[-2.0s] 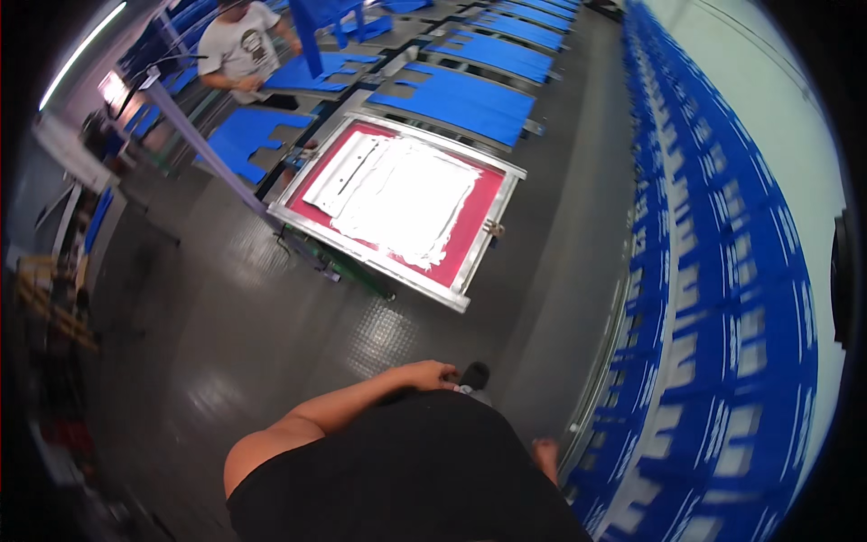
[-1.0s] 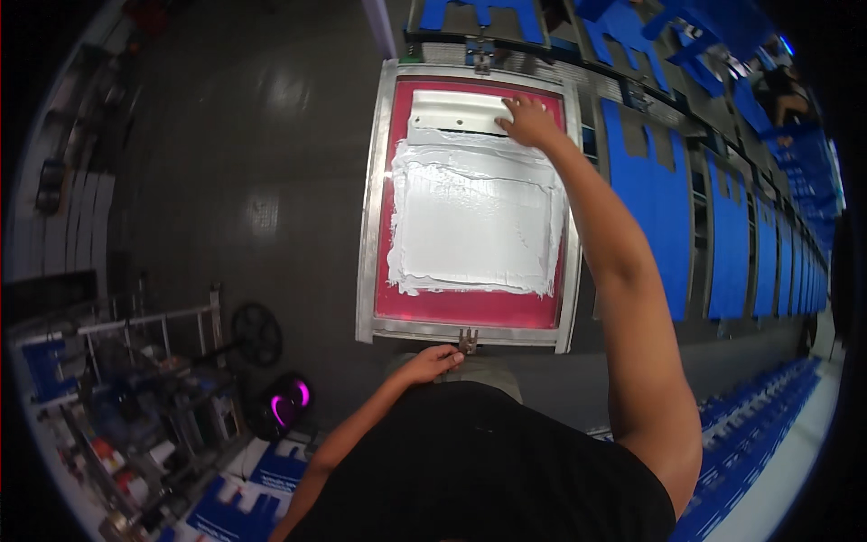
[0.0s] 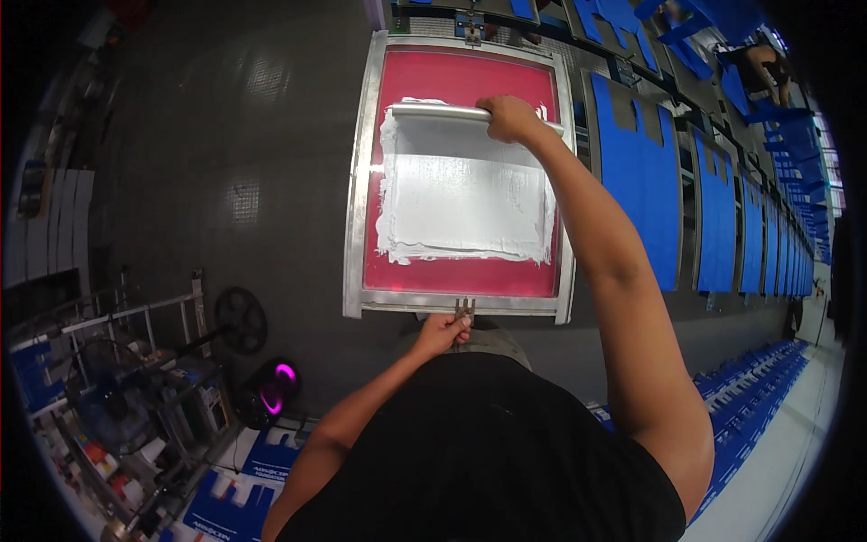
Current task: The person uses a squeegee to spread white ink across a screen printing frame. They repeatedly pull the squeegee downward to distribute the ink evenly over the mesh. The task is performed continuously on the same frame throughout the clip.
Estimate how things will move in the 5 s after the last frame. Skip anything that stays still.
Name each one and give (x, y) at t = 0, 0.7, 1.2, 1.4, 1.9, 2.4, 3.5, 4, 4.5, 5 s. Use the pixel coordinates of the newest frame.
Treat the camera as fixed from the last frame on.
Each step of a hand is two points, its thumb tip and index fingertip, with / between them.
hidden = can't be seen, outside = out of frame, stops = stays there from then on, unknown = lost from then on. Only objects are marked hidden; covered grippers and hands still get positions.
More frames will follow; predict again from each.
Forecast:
silver metal squeegee: (474, 125) (480, 174) (472, 116) (474, 146) (474, 267) (472, 271) (472, 238) (473, 228) (475, 148) (478, 135)
left hand: (467, 320)/(469, 329) (465, 322)/(462, 333) (430, 110)/(420, 84) (408, 165)/(414, 145) (401, 286)/(409, 261) (405, 289)/(412, 265) (400, 257)/(408, 240) (396, 245)/(405, 227) (412, 158)/(409, 147) (410, 144)/(414, 133)
right hand: (500, 127)/(482, 113) (508, 186)/(494, 173) (527, 122)/(520, 104) (535, 167)/(527, 155) (544, 282)/(534, 263) (537, 288)/(527, 268) (531, 264)/(522, 245) (545, 250)/(530, 231) (542, 175)/(529, 160) (539, 162)/(527, 146)

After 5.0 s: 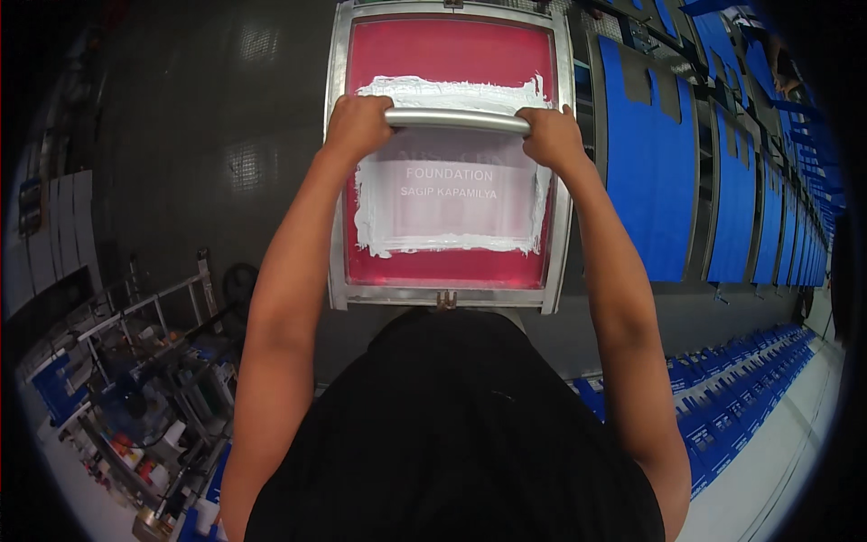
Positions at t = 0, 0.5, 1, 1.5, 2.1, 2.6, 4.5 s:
silver metal squeegee: (457, 122) (456, 119) (457, 162) (446, 77) (454, 79) (458, 255) (648, 209)
aluminum printing screen frame with red mesh: (450, 152) (450, 152) (450, 152) (450, 152) (454, 154) (455, 146) (625, 187)
left hand: (385, 132)/(390, 118) (387, 123)/(390, 113) (388, 167)/(391, 156) (412, 251)/(398, 252) (457, 320)/(458, 336) (457, 305)/(455, 318) (559, 214)/(539, 200)
right hand: (533, 145)/(519, 126) (532, 136)/(520, 118) (531, 178)/(517, 158) (539, 80)/(516, 63) (506, 85)/(484, 67) (498, 268)/(487, 253) (695, 225)/(691, 214)

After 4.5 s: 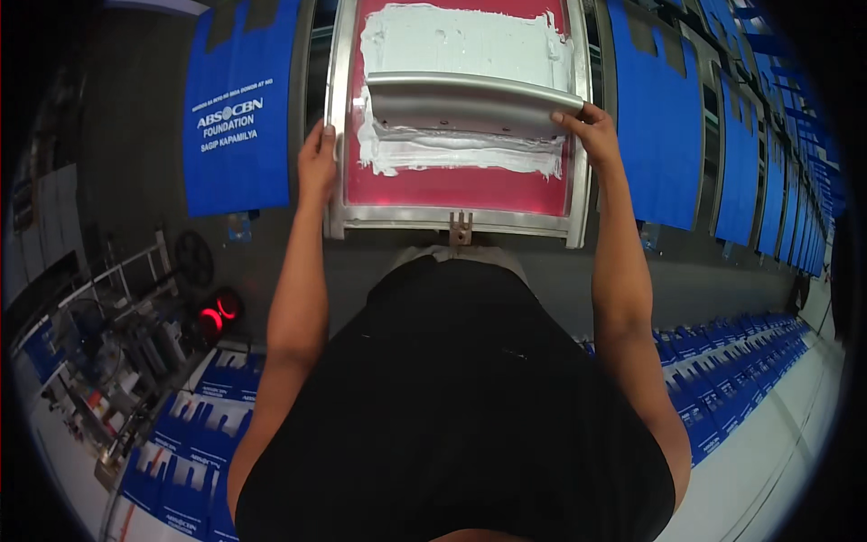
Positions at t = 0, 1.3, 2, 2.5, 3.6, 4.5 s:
silver metal squeegee: (473, 106) (464, 57) (464, 191) (463, 115) (465, 61) (458, 12)
left hand: (330, 127)/(327, 121) (396, 75)/(403, 56) (394, 199)/(402, 178) (389, 128)/(389, 108) (407, 66)/(396, 53) (427, 173)/(413, 180)
right hand: (556, 117)/(557, 108) (537, 74)/(525, 57) (539, 206)/(527, 186) (551, 134)/(533, 117) (547, 80)/(531, 62) (547, 19)/(528, 4)

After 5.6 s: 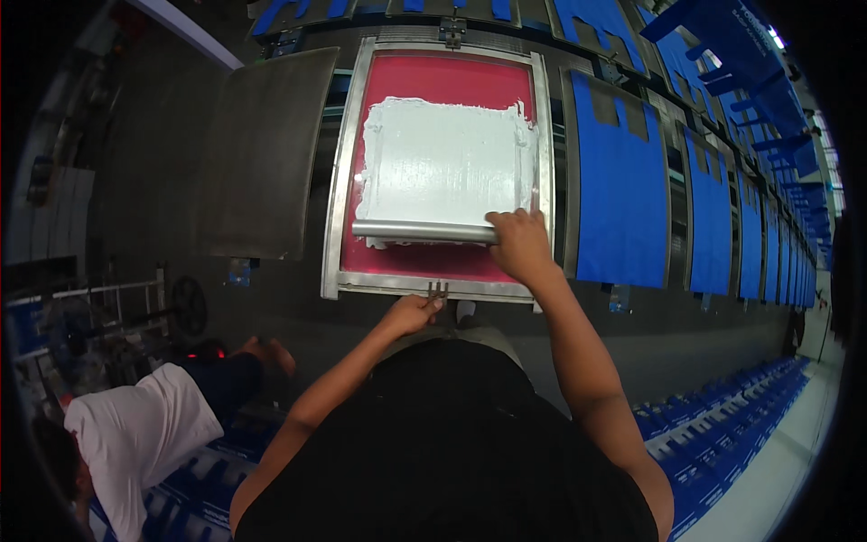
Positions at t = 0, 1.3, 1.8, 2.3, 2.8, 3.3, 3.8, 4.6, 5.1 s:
silver metal squeegee: (447, 233) (618, 235) (621, 231) (624, 229) (622, 226) (621, 236) (636, 277) (641, 283) (629, 237)
aluminum printing screen frame with red mesh: (444, 168) (603, 202) (600, 205) (605, 202) (607, 211) (611, 212) (612, 201) stops
left hand: (440, 300)/(429, 320) (527, 238)/(516, 228) (524, 245)/(510, 238) (528, 233)/(513, 226) (532, 229)/(518, 222) (532, 231)/(517, 224) (601, 280)/(604, 264) (600, 291)/(610, 271) (590, 237)/(598, 226)
right hand: (501, 246)/(494, 221) (668, 250)/(668, 243) (672, 243)/(667, 234) (668, 240)/(665, 234) (672, 239)/(667, 229) (670, 247)/(665, 238) (671, 287)/(665, 274) (676, 291)/(672, 277) (662, 252)/(656, 236)

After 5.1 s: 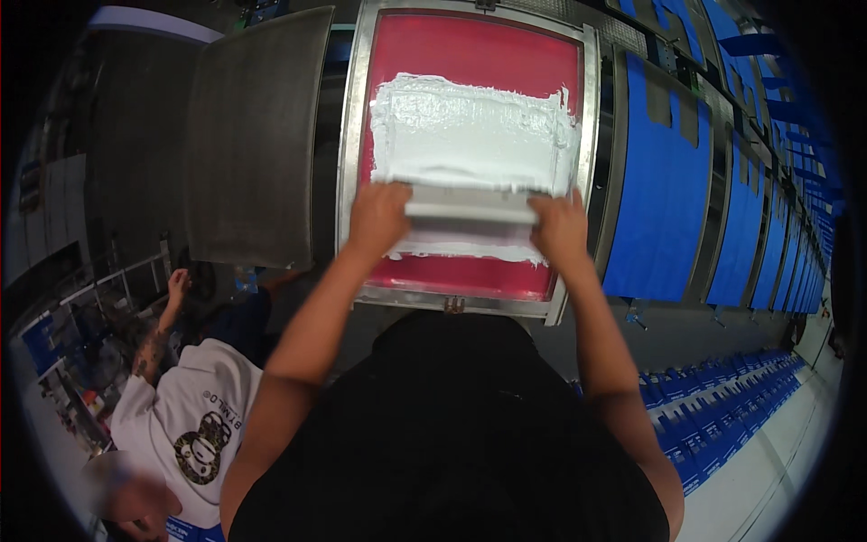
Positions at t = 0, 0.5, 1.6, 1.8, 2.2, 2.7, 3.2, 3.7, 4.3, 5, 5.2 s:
silver metal squeegee: (469, 206) (467, 270) (470, 189) (466, 257) (477, 99) (473, 84) (472, 218) (465, 233) (483, 205) (664, 244) (660, 231)
aluminum printing screen frame with red mesh: (470, 157) (470, 157) (470, 157) (470, 157) (470, 157) (466, 153) (468, 160) (460, 145) (487, 163) (664, 214) (661, 207)
left hand: (398, 210)/(407, 197) (399, 278)/(408, 261) (401, 195)/(397, 173) (395, 257)/(406, 238) (416, 91)/(400, 60) (458, 318)/(454, 328) (465, 319)/(461, 334) (446, 299)/(434, 312) (337, 226)/(335, 212) (578, 252)/(566, 236) (570, 240)/(555, 225)
right hand: (543, 224)/(531, 202) (536, 287)/(524, 265) (552, 214)/(538, 191) (537, 268)/(526, 250) (560, 119)/(546, 98) (530, 100)/(521, 74) (518, 233)/(496, 207) (533, 254)/(540, 231) (561, 222)/(562, 206) (703, 263)/(702, 253) (701, 250)/(702, 237)

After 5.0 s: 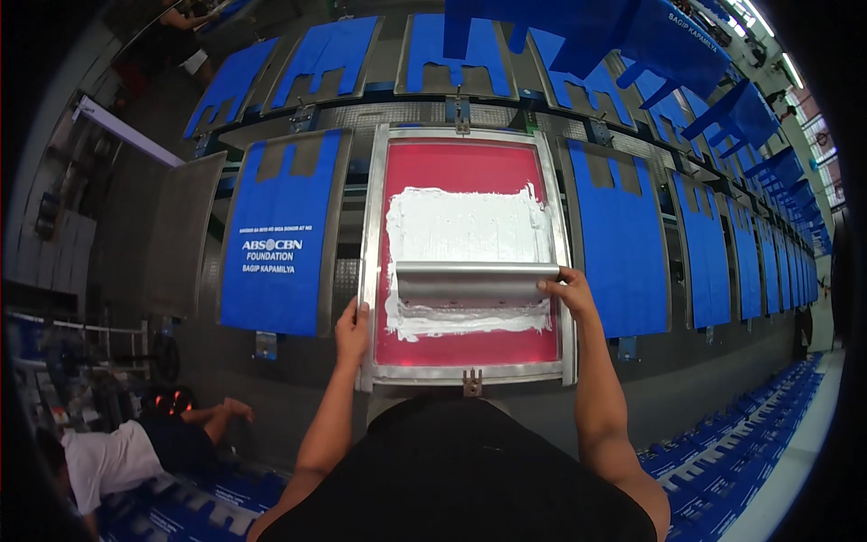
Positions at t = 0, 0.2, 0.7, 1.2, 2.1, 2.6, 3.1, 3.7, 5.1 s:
silver metal squeegee: (475, 282) (473, 271) (470, 276) (467, 314) (465, 298) (465, 336) (476, 231) (476, 269) (477, 195)
left hand: (365, 304)/(362, 295) (360, 297)/(354, 289) (363, 291)/(359, 284) (418, 324)/(418, 299) (404, 310)/(408, 291) (410, 348)/(414, 333) (431, 240)/(419, 226) (428, 279)/(418, 261) (440, 290)/(428, 283)
right hand: (541, 286)/(541, 277) (540, 274)/(543, 262) (533, 280)/(535, 269) (532, 322)/(527, 307) (534, 306)/(526, 293) (530, 341)/(519, 326) (539, 238)/(528, 229) (543, 278)/(529, 264) (545, 205)/(527, 190)

